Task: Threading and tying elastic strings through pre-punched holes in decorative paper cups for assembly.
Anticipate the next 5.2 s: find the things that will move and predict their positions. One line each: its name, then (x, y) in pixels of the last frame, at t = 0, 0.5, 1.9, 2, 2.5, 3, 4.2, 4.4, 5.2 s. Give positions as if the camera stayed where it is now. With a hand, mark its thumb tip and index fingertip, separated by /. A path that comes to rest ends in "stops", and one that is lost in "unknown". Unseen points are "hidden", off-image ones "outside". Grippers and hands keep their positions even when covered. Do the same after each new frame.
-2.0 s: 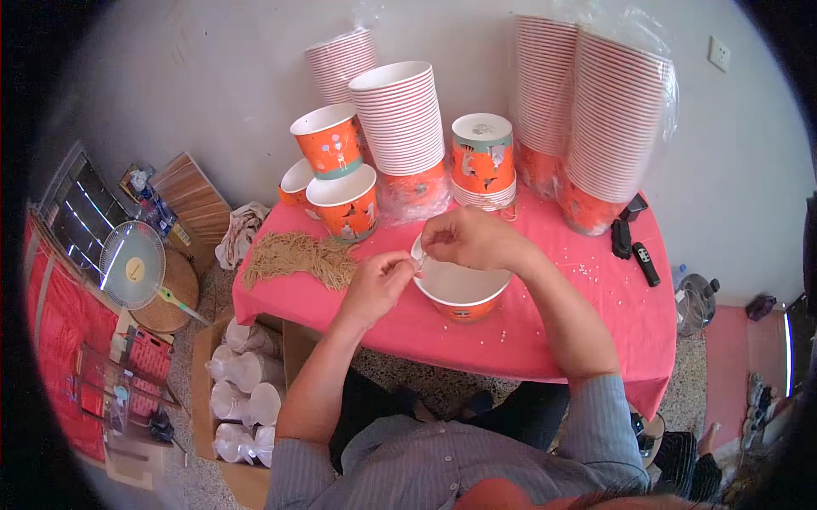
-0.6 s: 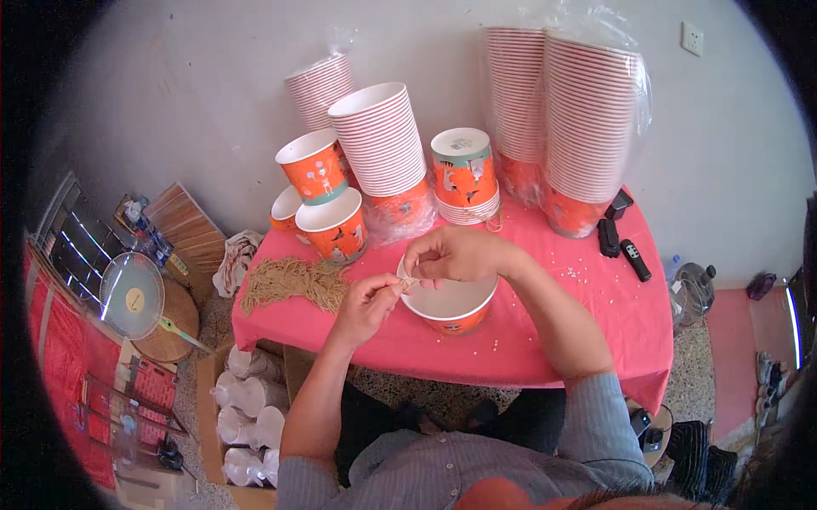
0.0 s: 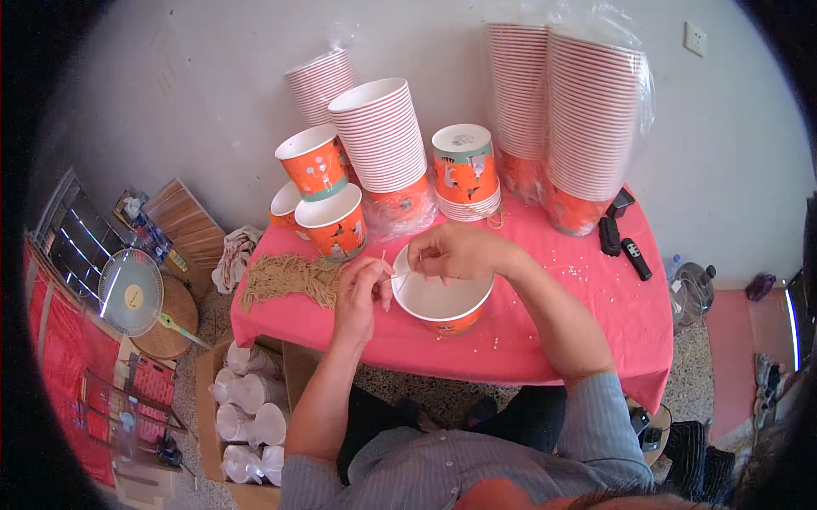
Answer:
tan elastic string: (397, 274) (403, 273) (419, 281) (418, 280) (413, 266) (412, 273) (409, 271) (403, 271) (424, 255)
left hand: (380, 264)/(391, 269) (396, 274)/(399, 277) (409, 291)/(410, 285) (410, 290)/(408, 285) (411, 287)/(405, 287) (410, 286)/(404, 285) (402, 277)/(410, 276) (387, 278)/(398, 275) (420, 269)/(414, 250)
right hand: (425, 271)/(421, 272) (424, 270)/(419, 267) (416, 273)/(412, 275) (415, 274)/(409, 273) (415, 274)/(409, 272) (423, 277)/(411, 273) (424, 273)/(412, 264) (424, 274)/(415, 266) (433, 252)/(417, 247)

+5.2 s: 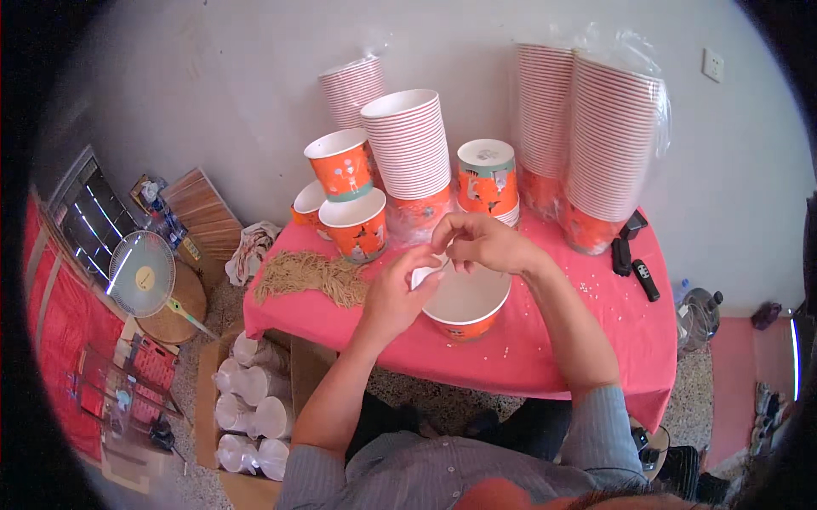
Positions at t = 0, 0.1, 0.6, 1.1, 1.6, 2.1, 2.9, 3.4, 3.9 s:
orange paper cup: (466, 300) (466, 300) (466, 300) (466, 300) (466, 300) (466, 300) (466, 300) (466, 300) (433, 264)
tan elastic string: (444, 261) (448, 257) (437, 255) (436, 256) (437, 253) (421, 280) (427, 279) (428, 281) (429, 285)
left hand: (440, 274)/(435, 256) (443, 272)/(437, 257) (432, 261)/(430, 256) (431, 262)/(428, 262) (407, 279)/(405, 276) (414, 281)/(417, 277) (420, 289)/(424, 286) (419, 292)/(427, 289) (417, 293)/(414, 281)
right hand: (453, 259)/(439, 253) (456, 254)/(440, 245) (450, 264)/(445, 256) (450, 263)/(449, 257) (483, 230)/(482, 227) (433, 290)/(433, 278) (426, 254)/(425, 262) (425, 253)/(423, 261) (448, 282)/(443, 278)

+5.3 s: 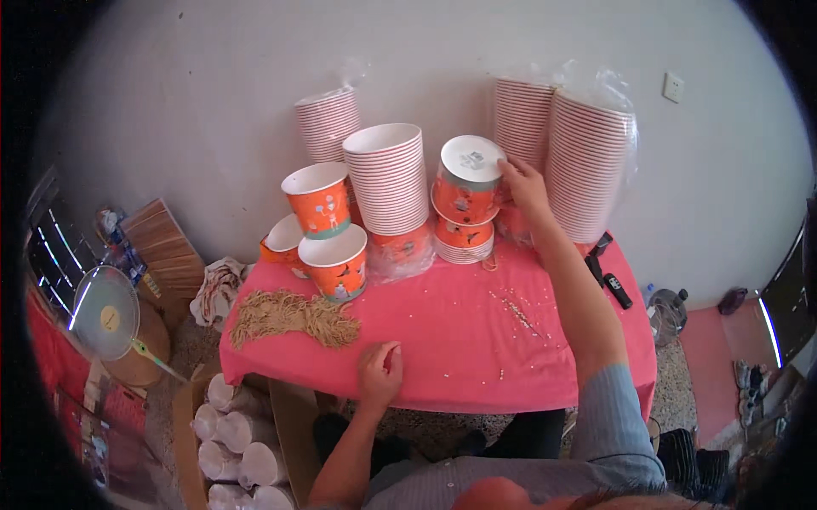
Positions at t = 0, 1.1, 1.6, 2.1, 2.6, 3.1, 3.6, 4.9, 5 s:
orange paper cup: (467, 178) (456, 209) (461, 207) stops
orange paper cup: (319, 200) (319, 200) (319, 200) (319, 200) (319, 200) (319, 200) (319, 200) (310, 192) (306, 183)
tan elastic string: (457, 223) (457, 246) (457, 246) (457, 246) hidden hidden hidden hidden hidden
right hand: (503, 161)/(505, 157) (485, 181)/(483, 189) (489, 177)/(493, 182) (490, 183)/(490, 183) (403, 138)/(395, 135) (389, 139)/(393, 137) (397, 131)/(400, 132) (330, 212)/(329, 209) (334, 212)/(332, 206)

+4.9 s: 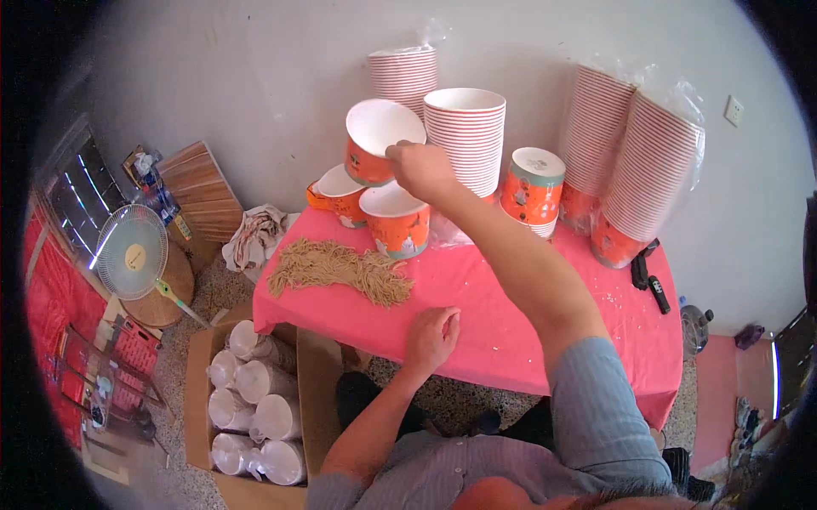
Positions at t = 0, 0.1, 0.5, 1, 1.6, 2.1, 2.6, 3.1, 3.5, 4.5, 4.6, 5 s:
orange paper cup: (380, 142) (383, 130) (487, 242) (495, 266) (494, 264) (494, 264) (499, 257) (490, 271) (477, 277) (488, 284) (491, 285) (498, 285)
tan elastic string: hidden hidden hidden (363, 279) (487, 356) (517, 355) (563, 334) (525, 290) (508, 293) (508, 297) stops
left hand: (458, 317)/(455, 312) (455, 318)/(453, 313) (413, 309)/(413, 304) (367, 281)/(366, 280) (488, 358)/(491, 350) (513, 359)/(514, 353) (520, 306)/(520, 287) (508, 297)/(501, 285) (475, 295)/(471, 292) (489, 314)/(484, 307) (492, 316)/(486, 308) (496, 316)/(490, 309)
right hand: (401, 164)/(399, 161) (412, 164)/(409, 157) (523, 256)/(513, 245) (522, 300)/(518, 281) (488, 375)/(481, 342) (511, 369)/(502, 350) (574, 324)/(564, 322) (532, 296)/(528, 293) (515, 301)/(513, 297) (515, 302)/(514, 299) stops

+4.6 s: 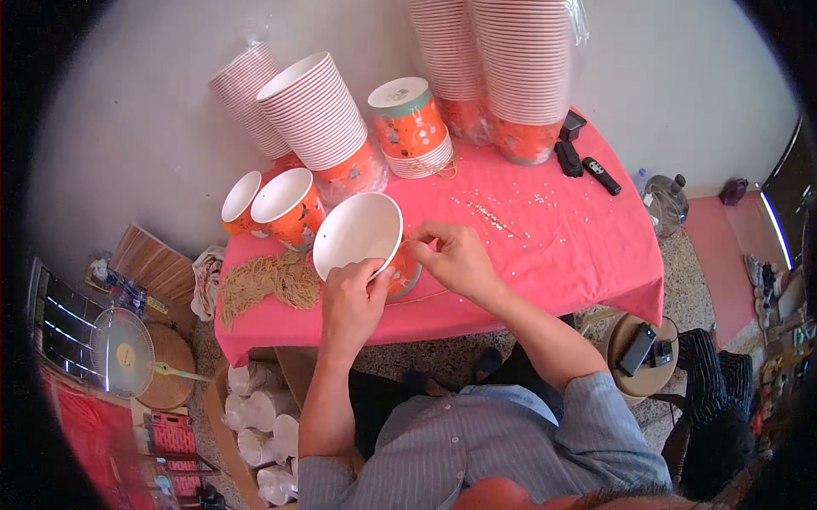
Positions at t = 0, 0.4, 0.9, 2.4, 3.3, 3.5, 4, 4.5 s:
orange paper cup: (365, 244) (368, 241) (371, 241) (341, 238) stops
tan elastic string: (406, 242) (409, 246) (411, 247) (406, 234) (410, 217) (405, 222) (415, 221) (407, 202)
left hand: (390, 272)/(383, 265) (394, 271)/(387, 266) (398, 270)/(390, 262) (351, 222)/(350, 214) (399, 220)/(398, 204) (387, 203)/(390, 200) (404, 220)/(403, 213) (400, 229)/(402, 227)
right hand: (416, 245)/(416, 242) (417, 252)/(418, 248) (419, 250)/(420, 249) (414, 240)/(410, 225) (419, 216)/(410, 210) (407, 229)/(398, 220) (426, 222)/(422, 214) (414, 187)/(409, 183)

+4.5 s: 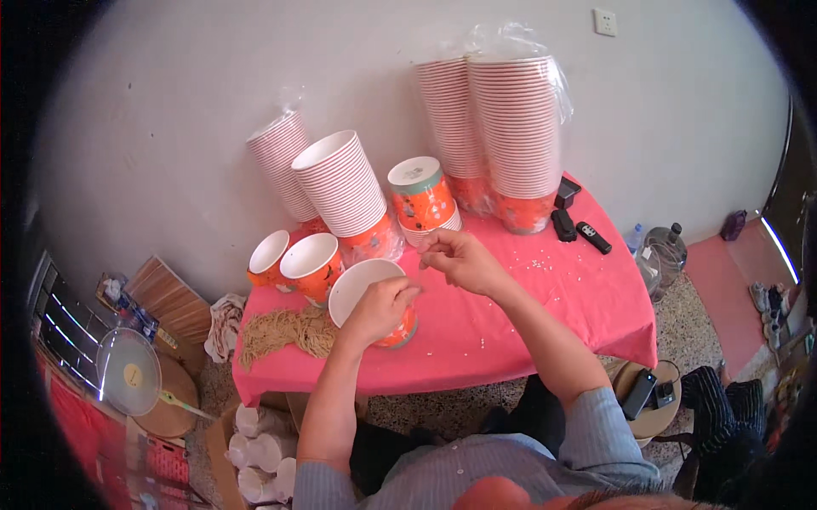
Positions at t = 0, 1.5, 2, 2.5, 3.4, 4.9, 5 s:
tan elastic string: (420, 269) (429, 270) (412, 277) (406, 283) (408, 284) (409, 289) (407, 292)
left hand: (414, 291)/(415, 290) (411, 283)/(412, 283) (408, 287)/(412, 288) (407, 288)/(408, 288) (409, 292)/(412, 296) (396, 287)/(399, 288) (395, 288)/(398, 289)
right hand: (426, 256)/(422, 252) (447, 263)/(446, 264) (420, 278)/(418, 274) (412, 279)/(405, 281) (412, 283)/(406, 282) (412, 293)/(414, 292) (413, 293)/(415, 292)

